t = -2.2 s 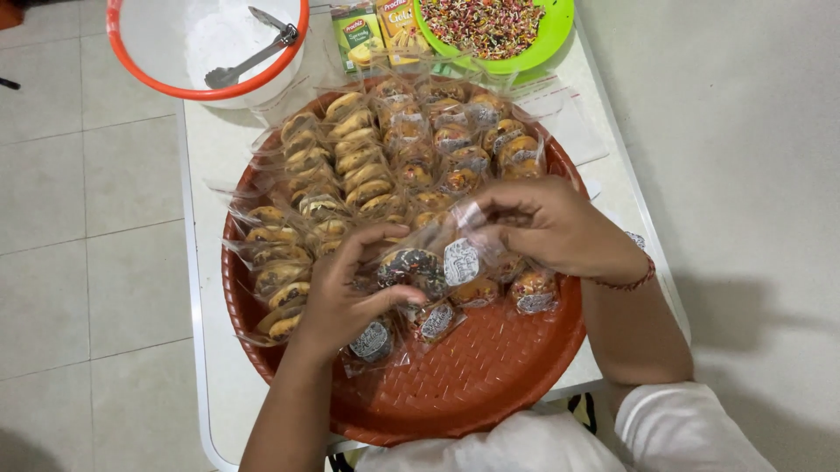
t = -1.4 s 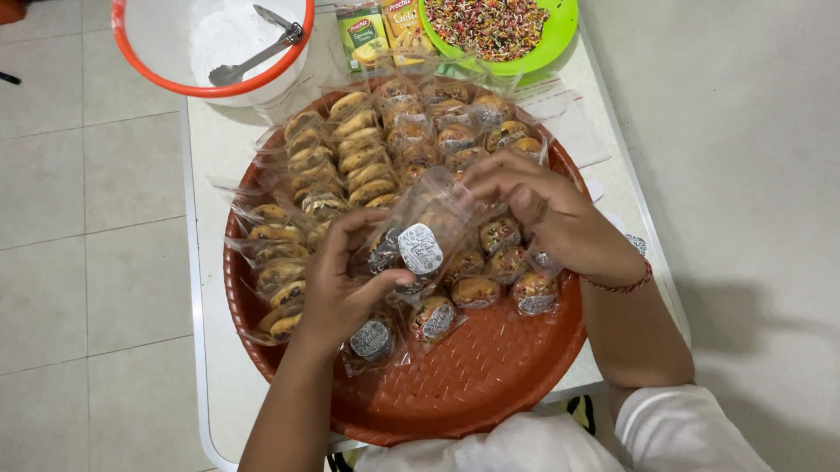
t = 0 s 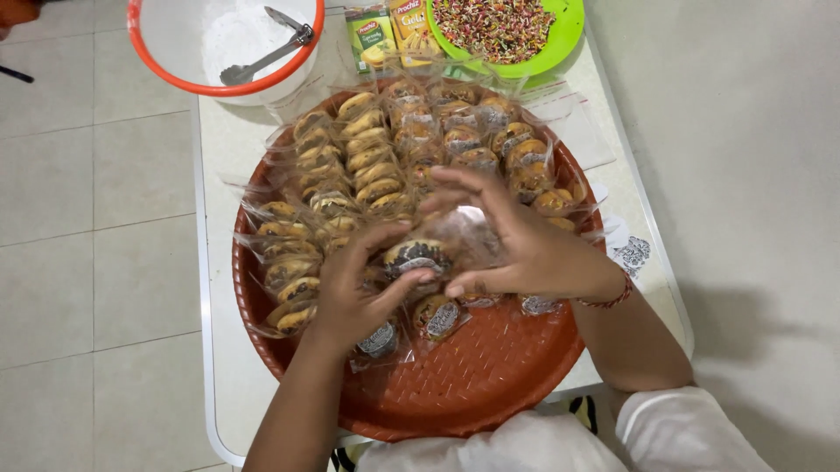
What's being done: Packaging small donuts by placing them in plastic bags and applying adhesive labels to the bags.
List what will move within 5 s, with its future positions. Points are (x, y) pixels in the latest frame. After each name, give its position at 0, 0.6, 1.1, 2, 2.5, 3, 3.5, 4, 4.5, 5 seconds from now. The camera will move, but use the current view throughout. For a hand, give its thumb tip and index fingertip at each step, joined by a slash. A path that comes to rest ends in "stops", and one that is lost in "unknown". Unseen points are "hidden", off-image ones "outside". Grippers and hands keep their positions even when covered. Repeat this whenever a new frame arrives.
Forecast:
bagged chocolate sprinkle donut: (416, 258) (229, 71) (270, 166) (274, 172) stops
bagged dark chocolate donut: (377, 338) (377, 338) (377, 338) (377, 338) (379, 312) (384, 306) (377, 312) hidden hidden hidden
left hand: (428, 279)/(405, 227) (353, 387)/(342, 371) (345, 348)/(341, 324) (357, 323)/(344, 294) (349, 328)/(342, 299) (374, 317)/(335, 272) (367, 317)/(339, 291) (427, 295)/(427, 292) (429, 242)/(437, 256) (424, 239)/(424, 267)
right hand: (449, 295)/(434, 172) (245, 63)/(226, 57) (268, 146)/(257, 160) (378, 231)/(346, 186) (463, 366)/(442, 343) (452, 341)/(415, 320) (462, 360)/(427, 343) (477, 282)/(470, 280) (445, 265)/(459, 278) (444, 268)/(445, 265)

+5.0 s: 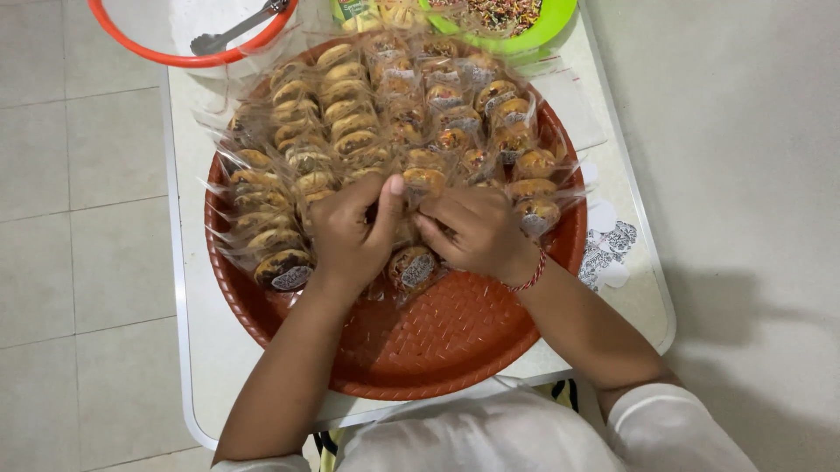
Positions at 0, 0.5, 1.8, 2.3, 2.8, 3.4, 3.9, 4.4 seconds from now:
bagged rainbow sprinkle donut: (412, 267) (412, 267) (412, 267) (412, 267) (412, 267) (417, 270) (459, 260) (462, 248)
left hand: (396, 179)/(398, 213) (403, 187)/(401, 223) (388, 200)/(380, 241) (441, 224)/(443, 212) (409, 218)/(408, 222) (392, 267)/(384, 266) (436, 234)/(443, 238) (449, 219)/(440, 228)
right hand: (419, 215)/(421, 214) (399, 251)/(420, 253) (539, 234)/(514, 202) (578, 236)/(565, 179) (585, 242)/(572, 186) (583, 259)/(576, 188) (501, 193)/(495, 179) (473, 216)/(457, 217)

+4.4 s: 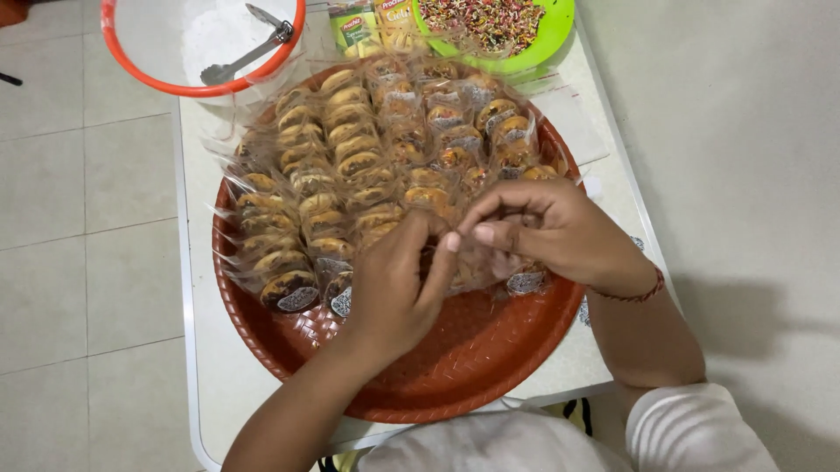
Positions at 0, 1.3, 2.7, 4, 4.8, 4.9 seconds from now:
bagged rainbow sprinkle donut: (466, 266) (451, 262) (439, 283) (417, 247) (394, 237) (395, 240)
thin adhesive backing strip: hidden (543, 187) (582, 151) hidden hidden hidden
left hand: (452, 238)/(444, 247) (423, 240)/(419, 255) (426, 254)/(419, 262) (373, 213)/(378, 227) (347, 205)/(352, 212) (349, 207)/(354, 214)
right hand: (476, 234)/(460, 235) (577, 161)/(568, 165) (608, 155)/(599, 155) (451, 313)/(459, 308) (421, 261)/(438, 263) (429, 259)/(449, 270)

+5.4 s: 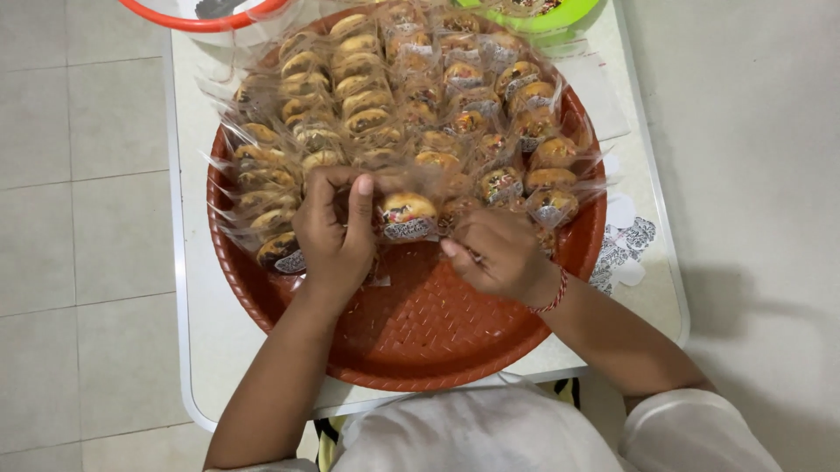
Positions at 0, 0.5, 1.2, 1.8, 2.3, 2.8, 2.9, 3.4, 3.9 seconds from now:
bagged rainbow sprinkle donut: (408, 216) (425, 240) (444, 234) (449, 231) (445, 239) (433, 225) (432, 220) (441, 205) (443, 198)
left hand: (359, 175)/(364, 185) (391, 196)/(387, 205) (425, 216)/(411, 209) (417, 210)/(405, 210) (407, 209)/(370, 201) (401, 201)/(411, 203) (401, 198)/(413, 188) (432, 227)/(416, 162) (427, 217)/(416, 160)
right hand: (450, 248)/(461, 254) (464, 237)/(455, 208) (474, 213)/(472, 220) (482, 199)/(487, 211) (481, 199)/(517, 200) (484, 199)/(462, 192) (483, 207)/(462, 190) (443, 234)/(473, 167) (448, 219)/(480, 160)

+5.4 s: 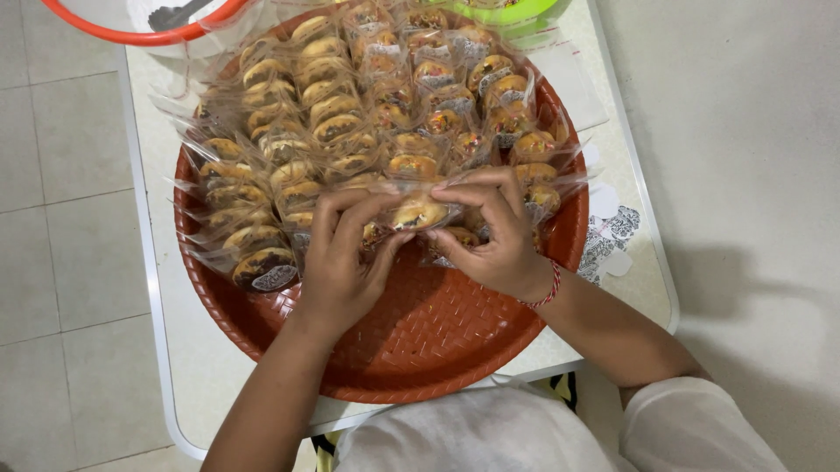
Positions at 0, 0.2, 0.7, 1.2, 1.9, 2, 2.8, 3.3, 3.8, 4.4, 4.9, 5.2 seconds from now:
bagged rainbow sprinkle donut: (419, 212) (419, 213) (414, 220) (413, 214) (401, 223) (403, 223) (420, 229) (425, 243) (421, 227) (423, 242) (425, 236) (426, 245)
left hand: (410, 227)/(397, 189) (404, 228)/(392, 202) (411, 235)/(390, 228) (413, 235)/(378, 207) (380, 242)/(302, 189) (390, 239)/(321, 189) (421, 250)/(399, 205) (423, 259)/(402, 232) (410, 242)/(415, 246) (405, 249)/(412, 245) (419, 256)/(391, 206) (418, 266)/(393, 220)
right hand: (429, 227)/(436, 193) (431, 227)/(441, 197) (428, 234)/(436, 214) (437, 226)/(466, 177) (434, 251)/(462, 173) (427, 253)/(440, 192) (448, 218)/(475, 176) (480, 197)/(452, 181) (482, 189)/(461, 223) (453, 203)/(462, 215) (491, 199)/(487, 207) (484, 192)/(484, 199)

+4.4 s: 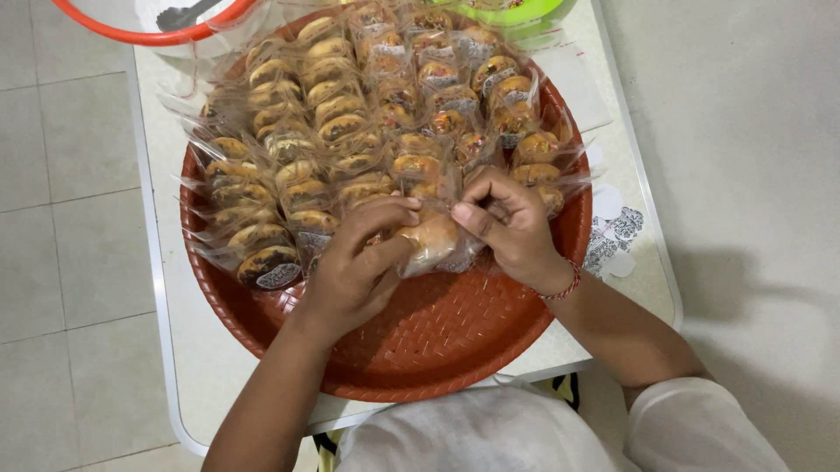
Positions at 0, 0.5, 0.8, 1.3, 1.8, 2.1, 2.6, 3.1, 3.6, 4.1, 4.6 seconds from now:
bagged rainbow sprinkle donut: (428, 240) (430, 235) (431, 243) (443, 251) (427, 243) (422, 240) (418, 225) (411, 274) (393, 266) (400, 271) (400, 271)
left hand: (410, 247)/(417, 243) (424, 255)/(397, 205) (422, 265)/(399, 219) (440, 273)/(427, 260) (434, 263)/(392, 233) (431, 256)/(349, 164) (423, 251)/(395, 210) (282, 258)/(337, 227) (307, 232)/(352, 232) (335, 223)/(359, 241) (463, 324)/(465, 277)
right hand: (457, 202)/(467, 214) (496, 198)/(492, 207) (489, 191)/(489, 198) (451, 214)/(465, 216) (459, 256)/(436, 215) (421, 262)/(427, 213) (429, 240)/(437, 197) (434, 285)/(427, 249) (414, 280)/(422, 255) (482, 258)/(477, 249) (503, 271)/(497, 262)

